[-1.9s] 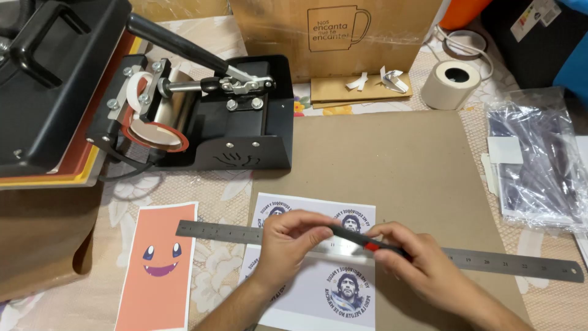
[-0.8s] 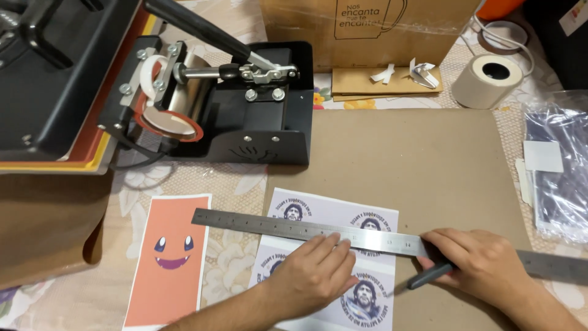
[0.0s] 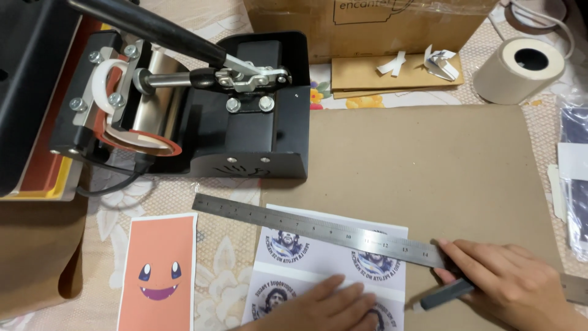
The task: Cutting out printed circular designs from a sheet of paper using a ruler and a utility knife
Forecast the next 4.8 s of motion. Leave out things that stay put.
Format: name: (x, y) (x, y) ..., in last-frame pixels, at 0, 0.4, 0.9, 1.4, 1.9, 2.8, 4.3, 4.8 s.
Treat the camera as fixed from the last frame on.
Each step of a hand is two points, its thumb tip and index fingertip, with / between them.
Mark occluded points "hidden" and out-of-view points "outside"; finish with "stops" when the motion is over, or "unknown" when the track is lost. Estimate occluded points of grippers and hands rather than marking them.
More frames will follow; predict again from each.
steel ruler: (390, 246) (419, 284) (551, 184) (439, 252) (457, 268) (432, 267) (429, 275) (426, 273)
black and red utility knife: (453, 291) outside outside outside (478, 219) (505, 325) (457, 191) (453, 190)
sheet printed with four circular portraits: (329, 280) (328, 294) (386, 263) (393, 230) (385, 236) (361, 250) stops
left hand: (350, 323)/(371, 317) outside outside (417, 234)/(391, 185) (459, 258)/(406, 174) (420, 257)/(393, 175) (419, 269)/(389, 180) (414, 271)/(388, 177)
right hand: (437, 267)/(444, 240) (488, 318)/(489, 288) outside outside/(475, 301) (472, 229)/(464, 205) outside (451, 205)/(451, 175) (453, 207)/(449, 180)

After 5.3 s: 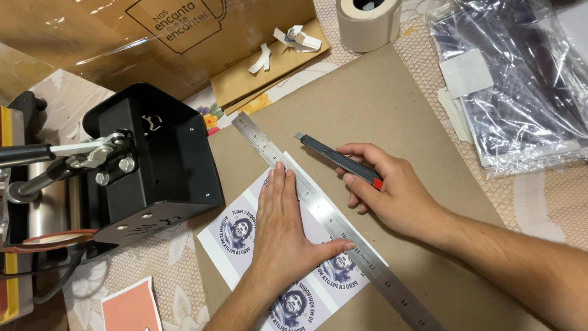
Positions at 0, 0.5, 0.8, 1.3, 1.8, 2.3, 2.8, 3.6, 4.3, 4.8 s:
steel ruler: (356, 248) (356, 248) (356, 248) (358, 255) (362, 259) (361, 257) (362, 258) (354, 246) stops
black and red utility knife: (342, 162) (342, 162) (341, 163) (332, 182) (333, 205) (331, 205) (337, 200) (343, 162) (307, 175) (307, 178)
right hand: (346, 179)/(337, 153) (345, 181)/(336, 154) (345, 179)/(338, 147) (362, 252)/(335, 158) (397, 292)/(330, 185) (396, 295)/(329, 187) (386, 292)/(333, 179) (346, 169)/(336, 156) (314, 189)/(306, 168) (311, 190)/(304, 168)

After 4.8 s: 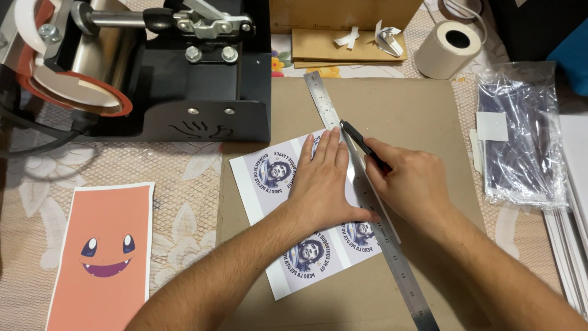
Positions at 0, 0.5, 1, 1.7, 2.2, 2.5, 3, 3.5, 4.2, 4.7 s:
black and red utility knife: (367, 149) (368, 149) (378, 166) (407, 217) (428, 258) (438, 281) (453, 192) (404, 135) (393, 136) outside
thin white paper strip: hidden hidden hidden hidden hidden (372, 181) (372, 181) (377, 178) (376, 182) outside
right hand: (368, 160)/(368, 140) (371, 158)/(368, 139) (385, 177)/(379, 158) (410, 232)/(407, 212) (437, 279)/(431, 253) (449, 303)/(444, 271) (465, 220)/(446, 197) (376, 171)/(396, 163) (375, 180)/(394, 166) outside

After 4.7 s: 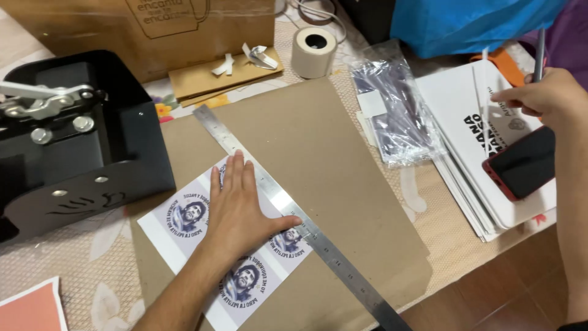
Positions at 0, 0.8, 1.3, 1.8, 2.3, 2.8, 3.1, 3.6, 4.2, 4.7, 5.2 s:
steel ruler: (303, 226) (306, 224) (337, 191) (339, 191) (308, 223) (288, 238) stops
black and red utility knife: (539, 64) (345, 229) (376, 181) (379, 177) (382, 228) (350, 261) (339, 257) (333, 258) (330, 108) (285, 112) (279, 121)
sheet printed with four circular portraits: (230, 239) (230, 239) (238, 238) (240, 236) (262, 203) (265, 202) stops
left hand: (300, 221)/(248, 161) (302, 222)/(248, 160) (253, 283)/(230, 218) (251, 292)/(214, 220) (282, 235)/(234, 188) (286, 226)/(228, 173) (285, 223)/(229, 169) (285, 226)/(232, 170) stops
right hand: (492, 98)/(523, 87) (335, 276)/(353, 244) (364, 219)/(377, 203) (367, 210)/(374, 203) (356, 254)/(366, 250) (338, 283)/(343, 273) (340, 277)/(346, 267) (338, 278)/(337, 265) (314, 121)/(312, 129) (288, 127)/(279, 124) (285, 134)/(279, 139)

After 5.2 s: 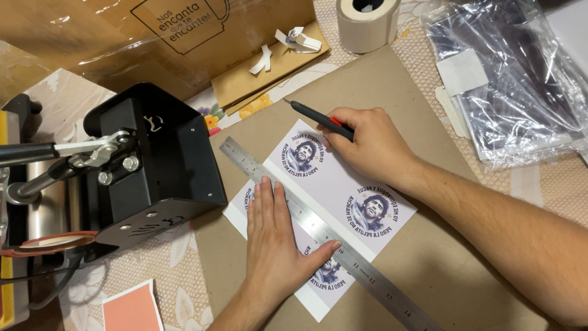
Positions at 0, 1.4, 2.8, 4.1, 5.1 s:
steel ruler: (344, 253) (348, 259) (346, 257) (366, 278) (375, 282)
black and red utility knife: (323, 120) (311, 131) (316, 128) outside outside
right hand: (332, 135)/(325, 142) (310, 159)/(323, 148) (315, 153)/(324, 146) outside/(440, 328) outside

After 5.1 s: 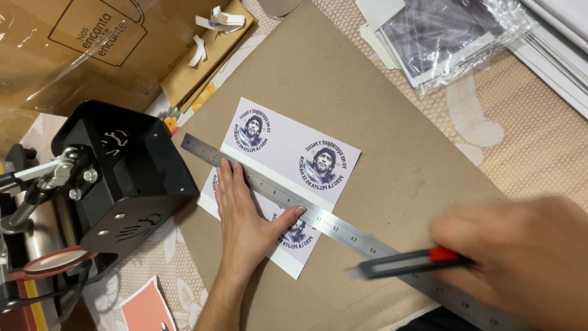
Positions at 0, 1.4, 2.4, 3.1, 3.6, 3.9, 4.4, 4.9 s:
steel ruler: (340, 232) (312, 225) (312, 224) (313, 225) (313, 223) (313, 223) (324, 229) (327, 228)
black and red utility knife: (415, 263) (153, 126) (152, 124) (152, 123) (161, 109) (287, 162) (348, 220) (345, 221)
right hand: (428, 274)/(465, 259) (183, 131)/(171, 138) (180, 132)/(174, 137) (180, 131)/(176, 134) (180, 125)/(179, 119) (300, 185)/(316, 172) (366, 241)/(376, 212) (364, 242)/(374, 209)

